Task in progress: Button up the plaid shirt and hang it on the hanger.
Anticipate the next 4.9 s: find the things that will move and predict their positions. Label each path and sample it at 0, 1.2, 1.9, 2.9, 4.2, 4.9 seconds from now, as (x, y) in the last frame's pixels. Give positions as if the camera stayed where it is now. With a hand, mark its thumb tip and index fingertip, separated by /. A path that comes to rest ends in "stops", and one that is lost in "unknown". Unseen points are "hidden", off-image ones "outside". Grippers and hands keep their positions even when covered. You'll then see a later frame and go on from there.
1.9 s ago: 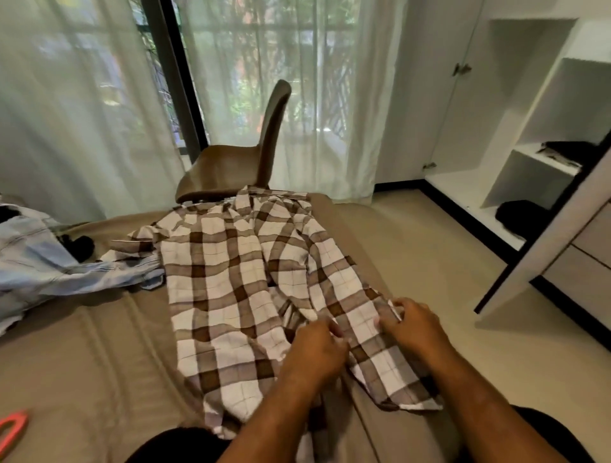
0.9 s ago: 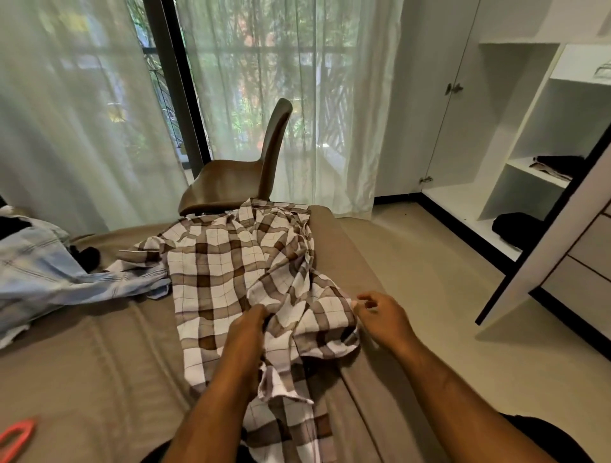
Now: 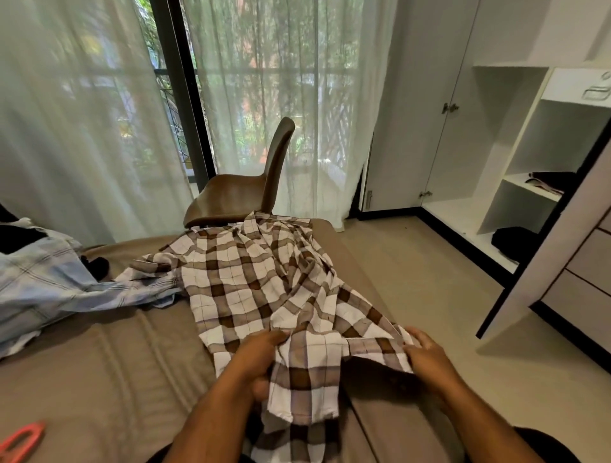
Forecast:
brown and white plaid shirt: (275, 305) (273, 305) (270, 317) (261, 326) (274, 322) (273, 322)
left hand: (289, 337)/(297, 338) (203, 349)/(212, 348) (312, 366)/(285, 343) (264, 354)/(251, 361) (246, 387)/(250, 378) (275, 384)/(257, 379)
right hand: (402, 348)/(397, 336) (417, 315)/(415, 310) (343, 333)/(341, 340) (296, 344)/(295, 340) (334, 388)/(315, 367) (306, 364)/(304, 362)

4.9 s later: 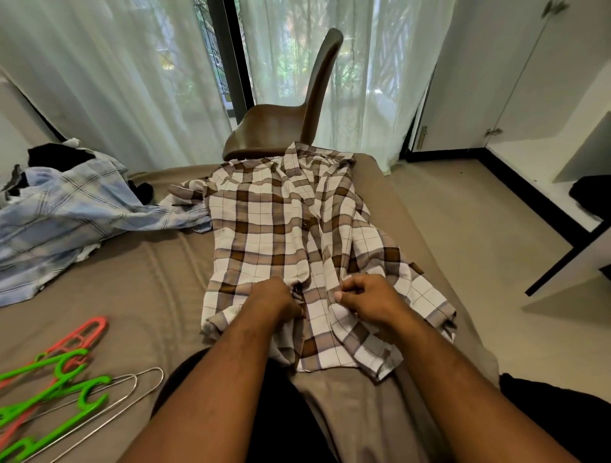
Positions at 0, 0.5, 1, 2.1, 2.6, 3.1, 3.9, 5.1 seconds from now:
left hand: (304, 311)/(288, 304) (325, 294)/(321, 295) (321, 296)/(319, 296) (328, 276)/(329, 285) (334, 279)/(336, 290) (332, 323)/(328, 333) (322, 290)/(316, 290) (323, 267)/(324, 274)
right hand: (336, 296)/(335, 294) (336, 298)/(332, 295) (335, 289)/(327, 295) (339, 282)/(336, 285) (343, 287)/(336, 286) (341, 301)/(342, 294) (334, 269)/(334, 269) (327, 272)/(328, 270)

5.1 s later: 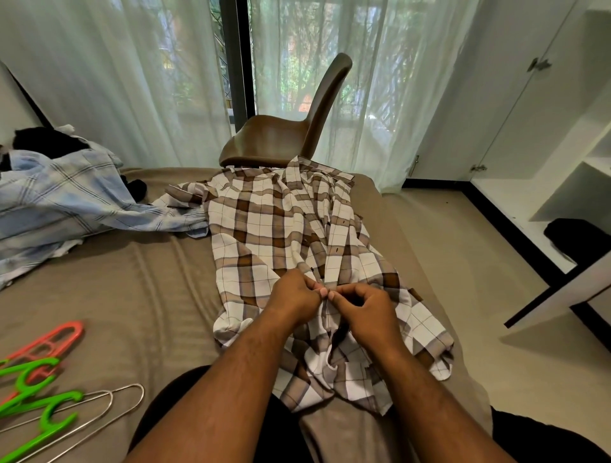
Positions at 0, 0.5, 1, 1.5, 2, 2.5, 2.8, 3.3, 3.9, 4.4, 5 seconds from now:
brown and white plaid shirt: (310, 265) (311, 265) (314, 262) (320, 251) (329, 256) (332, 259) (332, 259) (313, 276) (311, 276) (315, 275) (316, 269)
left hand: (325, 287)/(326, 294) (321, 286)/(323, 291) (329, 283)/(331, 288) (334, 282)/(328, 268) (335, 284)/(332, 271) (333, 282)/(327, 265) (334, 280)/(327, 266) (316, 332)/(314, 322) (298, 288)/(303, 287) (314, 292)/(316, 289) (316, 279)/(318, 281)
right hand: (330, 293)/(331, 290) (335, 292)/(330, 291) (334, 293)/(336, 289) (343, 283)/(339, 288) (340, 284)/(337, 288) (338, 295)/(336, 283) (340, 288)/(338, 284) (322, 330)/(327, 335) (318, 288)/(324, 290) (326, 291)/(326, 287) (324, 288)/(321, 280)

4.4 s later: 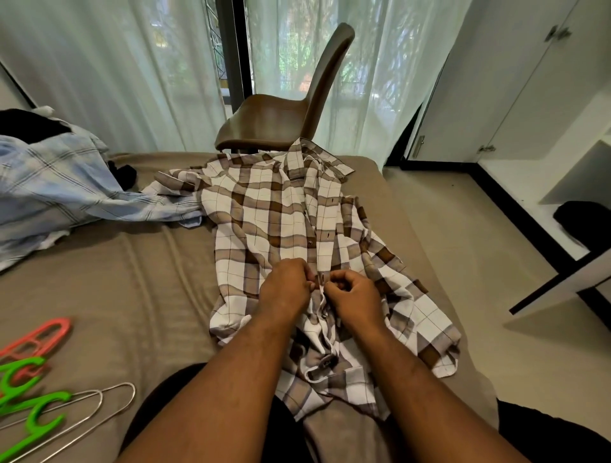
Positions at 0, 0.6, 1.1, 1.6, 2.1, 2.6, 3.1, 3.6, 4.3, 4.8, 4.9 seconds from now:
brown and white plaid shirt: (313, 265) (315, 260) (316, 253) (318, 247) (318, 256) (321, 255) (321, 257) (315, 275) (315, 281) (313, 279) (311, 276)
left hand: (313, 283)/(315, 281) (315, 270)/(316, 272) (310, 263)/(314, 261) (319, 255)/(319, 256) (317, 263)/(308, 253) (324, 261)/(309, 248) (325, 268)/(312, 252) (316, 343)/(311, 334) (309, 292)/(300, 286) (283, 289)/(277, 278) (282, 288)/(281, 278)
right hand: (326, 282)/(325, 277) (323, 279)/(320, 271) (318, 270)/(322, 268) (320, 266)/(326, 262) (323, 275)/(323, 264) (329, 266)/(330, 262) (333, 267)/(327, 269) (326, 347)/(324, 356) (330, 290)/(321, 285) (316, 290)/(316, 292) (317, 289)/(314, 288)

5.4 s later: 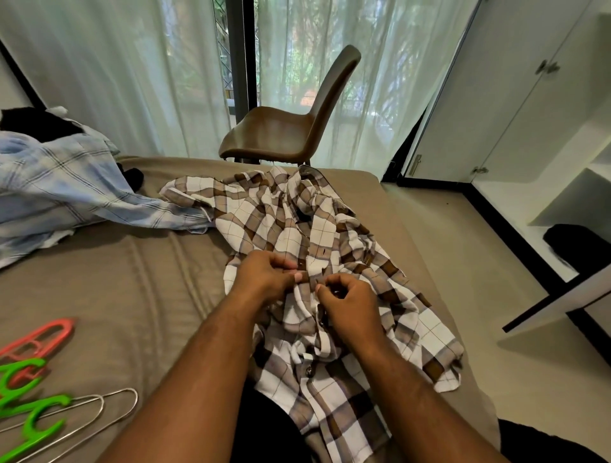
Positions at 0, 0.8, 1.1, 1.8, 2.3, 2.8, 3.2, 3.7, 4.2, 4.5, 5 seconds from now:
brown and white plaid shirt: (310, 296) (310, 296) (312, 297) (310, 300) (317, 303) (319, 296) (321, 298) (319, 296) (311, 287) stops
left hand: (299, 276)/(297, 269) (305, 274)/(305, 268) (309, 271)/(310, 267) (313, 266)/(312, 273) (320, 265)/(322, 274) (318, 298)/(308, 309) (316, 259)/(317, 255) (313, 252)/(311, 255) (306, 242)/(307, 243) (306, 245)/(308, 247) (319, 241)/(315, 246)
right hand: (320, 283)/(319, 283) (321, 267)/(313, 276) (314, 273)/(316, 272) (317, 278)/(319, 273) (331, 272)/(324, 273) (317, 261)/(324, 268) (338, 269)/(334, 270) (335, 267)/(337, 262) (317, 248)/(317, 241) (317, 252)/(315, 247) (318, 248)/(318, 245)

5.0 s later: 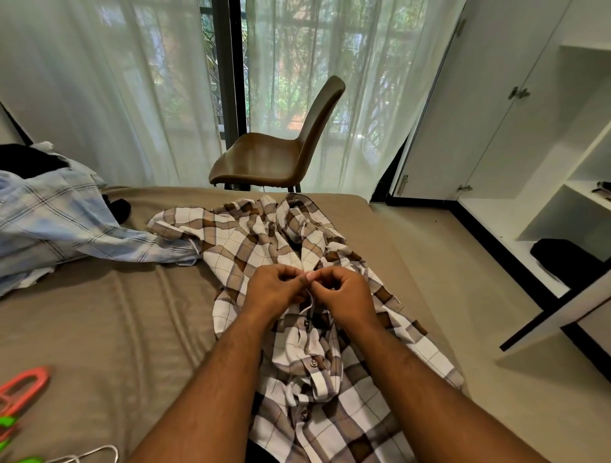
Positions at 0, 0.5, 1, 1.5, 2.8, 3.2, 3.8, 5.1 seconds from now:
left hand: (312, 272)/(307, 277) (308, 271)/(309, 264) (311, 274)/(313, 262) (304, 341)/(308, 340) (287, 277)/(289, 279) (288, 267)/(291, 267) (291, 270)/(292, 266) (306, 271)/(308, 260)
right hand: (310, 279)/(310, 276) (312, 273)/(315, 281) (320, 278)/(313, 285) (317, 301)/(318, 323) (324, 279)/(327, 279) (299, 270)/(301, 262) (299, 274)/(299, 268) (314, 275)/(311, 280)

